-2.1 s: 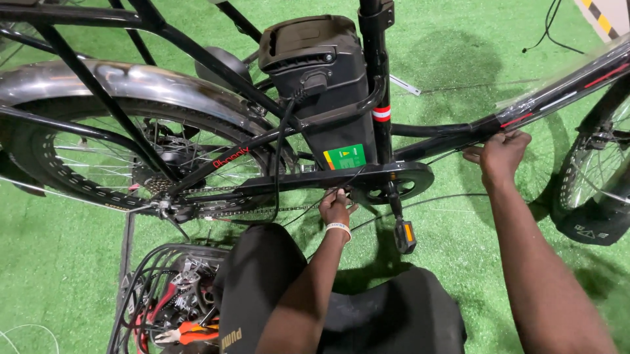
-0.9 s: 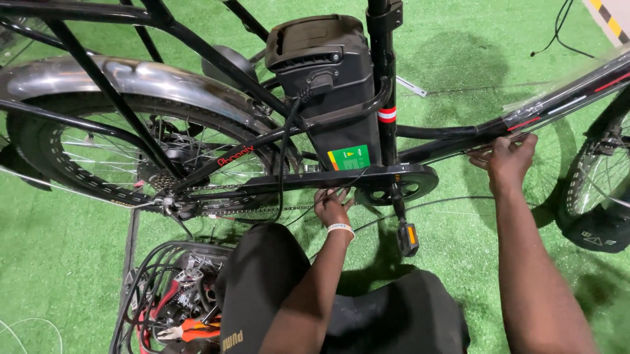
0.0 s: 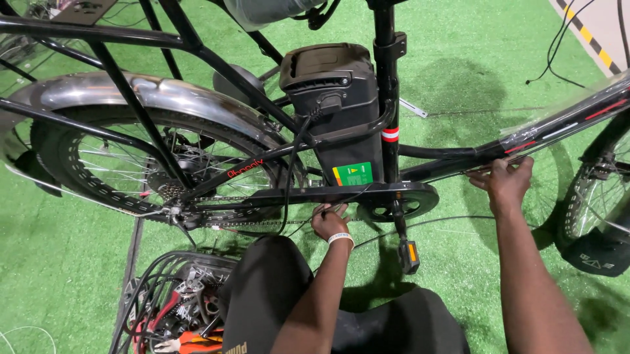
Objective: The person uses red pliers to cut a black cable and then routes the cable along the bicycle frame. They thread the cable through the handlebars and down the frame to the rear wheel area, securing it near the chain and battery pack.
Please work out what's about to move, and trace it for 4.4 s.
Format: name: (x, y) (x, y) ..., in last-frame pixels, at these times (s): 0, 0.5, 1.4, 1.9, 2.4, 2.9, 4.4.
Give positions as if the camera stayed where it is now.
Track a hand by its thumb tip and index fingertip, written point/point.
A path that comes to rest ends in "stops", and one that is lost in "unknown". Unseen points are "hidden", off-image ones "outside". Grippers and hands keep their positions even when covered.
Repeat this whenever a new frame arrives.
thin black cable: (362, 191) (361, 190) (355, 191) (349, 188) (345, 193) (335, 196) (311, 196)
left hand: (329, 214)/(327, 203) (324, 212)/(325, 201) (313, 205)/(311, 201) (310, 204)/(312, 201) (273, 195)/(273, 193) (266, 189)/(263, 194) (264, 190)/(263, 192)
right hand: (499, 163)/(509, 158) (494, 164)/(503, 160) (515, 151)/(521, 148) (470, 155)/(477, 156) (346, 194)/(347, 192) (321, 197)/(327, 194) (305, 191)/(311, 191)

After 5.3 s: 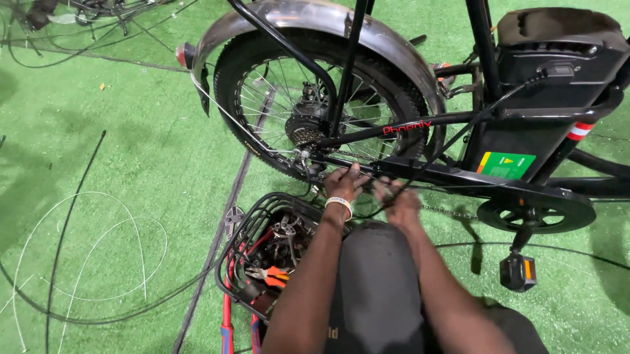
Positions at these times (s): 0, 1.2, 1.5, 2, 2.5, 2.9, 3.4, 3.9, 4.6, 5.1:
thin black cable: (394, 185) (410, 180) (415, 178) (423, 189) (406, 189) (403, 187) (410, 187) (423, 199) (404, 209) (416, 208)
left hand: (355, 163)/(350, 167) (353, 163)/(354, 165) (354, 162)/(357, 167) (332, 155)/(329, 162) (322, 163)/(317, 164) (327, 160)/(330, 168) (328, 164)/(327, 173) (333, 164)/(329, 168) (329, 171)/(325, 167) (349, 181)/(339, 176)
right hand: (404, 182)/(406, 178) (437, 179)/(430, 176) (420, 179)/(421, 178) (417, 186)/(424, 185) (393, 187)/(400, 187) (406, 188)/(405, 184) (406, 185)/(403, 183) (401, 191)/(408, 190) (445, 212)/(443, 208) (460, 201)/(498, 191)

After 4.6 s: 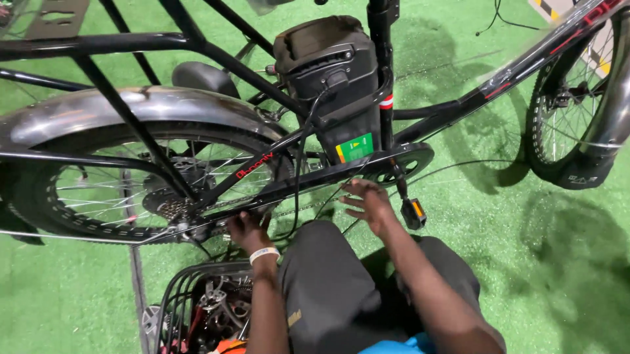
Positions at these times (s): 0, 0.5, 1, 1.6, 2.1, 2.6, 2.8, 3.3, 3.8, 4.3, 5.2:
thin black cable: (330, 197) (337, 191) (329, 195) (346, 168) (348, 171) (308, 210) (313, 194) hidden hidden hidden hidden
left hand: (242, 212)/(236, 211) (265, 209)/(251, 213) (259, 212)/(249, 210) (239, 206)/(245, 201) (250, 211)/(252, 212) (245, 238)/(235, 234) (233, 218)/(222, 210) unknown
right hand: (357, 184)/(354, 181) (354, 175)/(378, 146) (358, 180)/(377, 157) (443, 134)/(444, 140) (432, 141)/(435, 140) (456, 138)/(454, 137) (520, 112)/(506, 110) unknown

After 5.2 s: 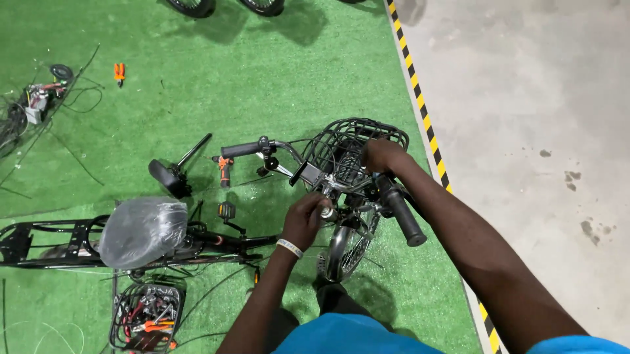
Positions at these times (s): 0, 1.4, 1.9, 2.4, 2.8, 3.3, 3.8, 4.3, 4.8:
thin silver inner wire: hidden hidden hidden hidden hidden hidden hidden (322, 146) (321, 170)
bicycle handlebar with black wire basket: (335, 185) (333, 188) (333, 186) (334, 183) (335, 182) (335, 180) (321, 176) (299, 167) (299, 167)
left hand: (327, 202)/(331, 204) (353, 170)/(358, 169) (341, 162)/(350, 170) (356, 157)/(351, 153) (359, 165)/(358, 159) (355, 149)/(354, 144) (332, 145)/(329, 133) (316, 144)/(319, 140) (319, 151)/(330, 154)
right hand: (368, 166)/(373, 166) (378, 160)/(380, 165) (373, 170)/(370, 166) (381, 152)/(372, 162) (370, 167)/(369, 170) (370, 167)/(371, 151) (337, 144)/(335, 143) (327, 145)/(328, 152) (322, 175)/(315, 180)

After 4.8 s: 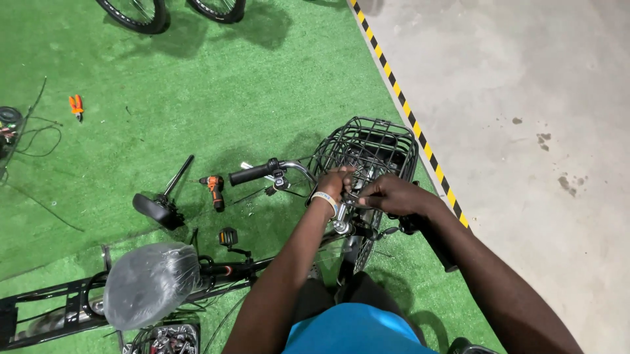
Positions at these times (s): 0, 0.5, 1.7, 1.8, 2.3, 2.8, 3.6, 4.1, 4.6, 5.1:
thin silver inner wire: (354, 193) (365, 160) (432, 157) (434, 148) (463, 147) (493, 146) (468, 148) (447, 137) (484, 116) (455, 101)
bicycle handlebar with black wire basket: (343, 201) (367, 208) (402, 189) (399, 190) (386, 184) (380, 191) (391, 177) (381, 177) (397, 170) (402, 184)
left hand: (342, 170)/(354, 170) (369, 188)/(381, 193) (405, 199)/(412, 194) (399, 191)/(403, 183) (388, 175)/(377, 167) (386, 184)/(378, 178) (399, 148)/(401, 142) (438, 170)/(432, 161) (442, 170)/(454, 163) (438, 162)/(437, 154)
right hand: (366, 204)/(359, 209) (365, 138)/(366, 136) (444, 116)/(439, 114) (453, 111)/(450, 110) (510, 108)/(500, 109) (493, 131)/(486, 129) (481, 129)/(478, 121) (461, 117)/(456, 125) (499, 94)/(491, 109) (460, 82)/(456, 90)

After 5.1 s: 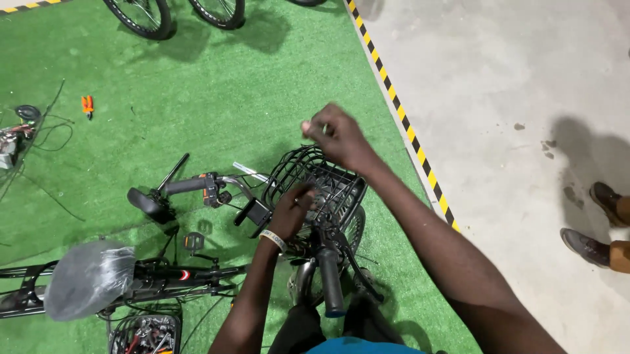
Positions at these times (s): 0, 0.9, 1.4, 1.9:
thin silver inner wire: (307, 143) (303, 102) (277, 146) (274, 167)
left hand: (313, 199)/(320, 189) (279, 160)/(282, 165) (257, 133)/(273, 132) (216, 183)/(223, 183)
right hand: (308, 124)/(312, 131) (356, 135)/(351, 135) (289, 104)/(326, 61) (328, 176)/(332, 150)

